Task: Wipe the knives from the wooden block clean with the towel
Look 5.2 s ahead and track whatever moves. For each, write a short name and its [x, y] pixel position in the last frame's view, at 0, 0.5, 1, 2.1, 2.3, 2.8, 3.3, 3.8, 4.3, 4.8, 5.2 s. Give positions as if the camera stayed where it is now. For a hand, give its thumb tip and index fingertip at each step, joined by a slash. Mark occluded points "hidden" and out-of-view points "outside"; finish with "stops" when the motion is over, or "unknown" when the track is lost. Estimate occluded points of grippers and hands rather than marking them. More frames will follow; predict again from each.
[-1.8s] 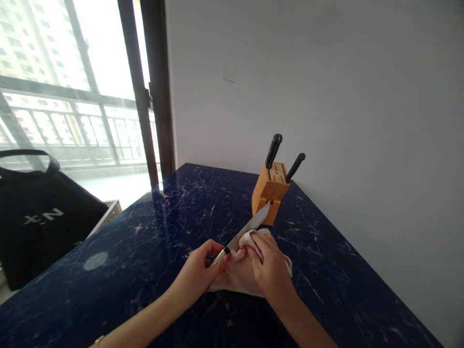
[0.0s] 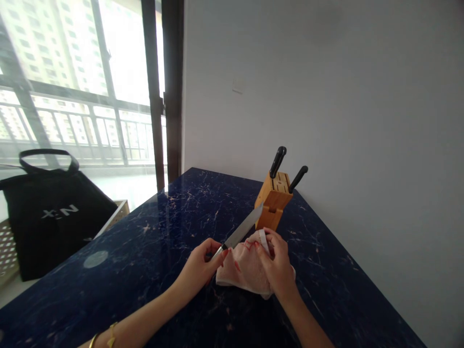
pale pink towel with red hearts: [248, 265] [252, 261] [254, 261] [258, 256] [256, 256] [251, 256] [251, 259] stops
right hand: [259, 245]/[258, 240] [251, 254]/[245, 242] [250, 242]/[251, 239] [246, 242]/[236, 237] [249, 239]/[241, 232] [253, 239]/[248, 230] [249, 241]/[242, 230] [245, 245]/[236, 238] [251, 244]/[244, 232] [252, 243]/[245, 230] [249, 246]/[241, 235]

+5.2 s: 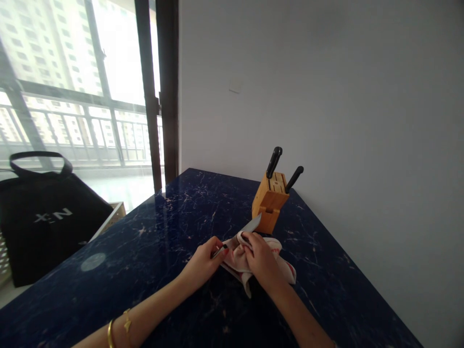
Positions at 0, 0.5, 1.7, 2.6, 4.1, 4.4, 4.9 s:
kitchen knife with silver and black handle: [233, 242] [233, 243] [238, 245] [242, 246] [242, 247] [242, 247] [239, 246]
pale pink towel with red hearts: [252, 261] [252, 262] [258, 252] [264, 249] [265, 251] [266, 249] [264, 257]
right hand: [246, 247]/[237, 236] [244, 248]/[237, 235] [266, 233]/[264, 222] [274, 231]/[274, 220] [275, 230]/[271, 220] [275, 230]/[271, 220] [253, 241]/[246, 232]

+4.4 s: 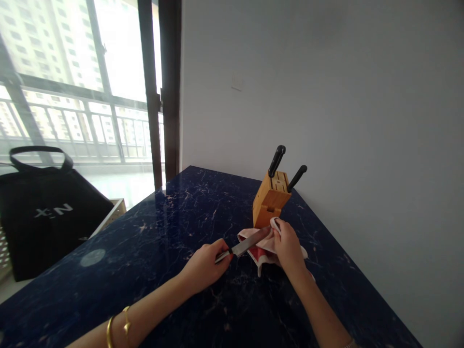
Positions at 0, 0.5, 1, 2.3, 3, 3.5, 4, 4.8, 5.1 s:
kitchen knife with silver and black handle: [244, 246] [240, 244] [239, 239] [241, 233] [236, 233] [240, 230] [234, 228] [236, 227] [241, 232]
pale pink towel with red hearts: [267, 247] [265, 255] [249, 262] [242, 269] [242, 260] [244, 256] [238, 251] [236, 259] [233, 258]
left hand: [229, 256]/[228, 259] [228, 250]/[226, 256] [225, 240]/[222, 255] [225, 242]/[227, 250] [227, 242]/[227, 248] [232, 246]/[231, 247] [225, 237]/[233, 250] [219, 234]/[231, 264] [227, 239]/[239, 268]
right hand: [276, 229]/[272, 219] [254, 239]/[247, 230] [242, 247]/[235, 235] [239, 247]/[233, 246] [252, 236]/[248, 231] [257, 233]/[251, 224] [248, 238]/[248, 223] [235, 245]/[242, 246] [236, 249]/[250, 247]

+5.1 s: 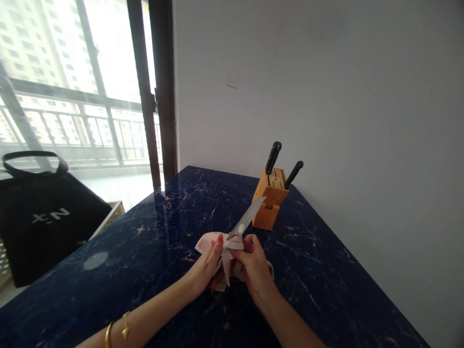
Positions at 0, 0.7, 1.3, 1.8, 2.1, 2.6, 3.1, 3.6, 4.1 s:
kitchen knife with silver and black handle: [238, 230] [224, 245] [214, 240] [218, 241] [216, 246] [205, 225] [198, 224] [202, 225] [213, 235]
left hand: [224, 238]/[236, 266] [225, 233]/[229, 238] [215, 225]/[218, 229] [218, 230]/[220, 235] [221, 231]/[218, 239] [195, 219]/[198, 216] [193, 222]/[194, 219] [200, 224]/[201, 222] [217, 233]/[217, 232]
right hand: [233, 248]/[248, 245] [226, 265]/[240, 251] [226, 255]/[235, 247] [234, 251]/[235, 246] [234, 248]/[237, 244] [237, 244]/[242, 240] [238, 247]/[242, 244] [246, 240]/[250, 237] [239, 240]/[237, 232]

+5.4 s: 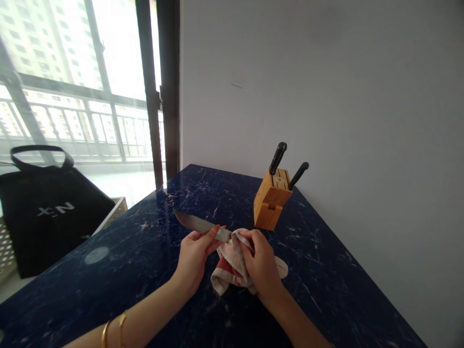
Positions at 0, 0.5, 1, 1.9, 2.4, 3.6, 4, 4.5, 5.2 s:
kitchen knife with silver and black handle: [217, 232] [213, 227] [218, 236] [212, 224] [211, 224] [208, 220] [211, 223] [217, 233] [215, 228]
left hand: [218, 229]/[219, 227] [217, 226]/[218, 225] [226, 236]/[228, 232] [212, 221]/[213, 220] [210, 219]/[210, 218] [206, 217]/[207, 215] [210, 220]/[210, 218] [221, 229]/[221, 227] [218, 224]/[219, 223]
right hand: [243, 241]/[240, 238] [246, 239]/[244, 236] [243, 242]/[242, 239] [245, 238]/[242, 236] [245, 238]/[243, 235] [256, 228]/[255, 228] [253, 231]/[254, 232] [240, 240]/[240, 238] [246, 236]/[245, 233]

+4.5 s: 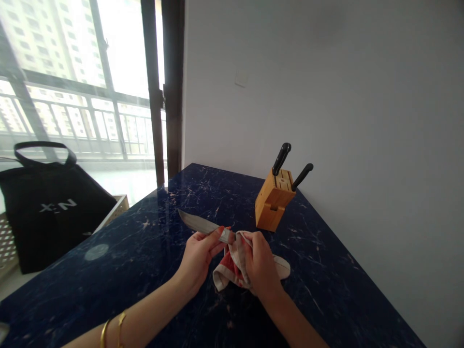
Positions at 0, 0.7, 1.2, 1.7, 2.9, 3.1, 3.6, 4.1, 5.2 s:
kitchen knife with silver and black handle: [220, 233] [218, 228] [216, 227] [212, 221] [217, 221] [216, 222] [208, 220] [221, 236] [223, 240]
left hand: [223, 229]/[224, 227] [221, 224]/[222, 223] [216, 223]/[217, 220] [212, 219]/[213, 217] [212, 217]/[213, 232] [212, 217]/[215, 230] [205, 217]/[208, 226] [227, 236]/[231, 234] [229, 244]/[236, 240]
right hand: [243, 240]/[242, 238] [249, 237]/[248, 233] [252, 236]/[249, 231] [261, 230]/[260, 229] [260, 236]/[260, 234] [258, 242]/[256, 239] [253, 243]/[247, 236] [255, 232]/[250, 228] [251, 238]/[245, 232]

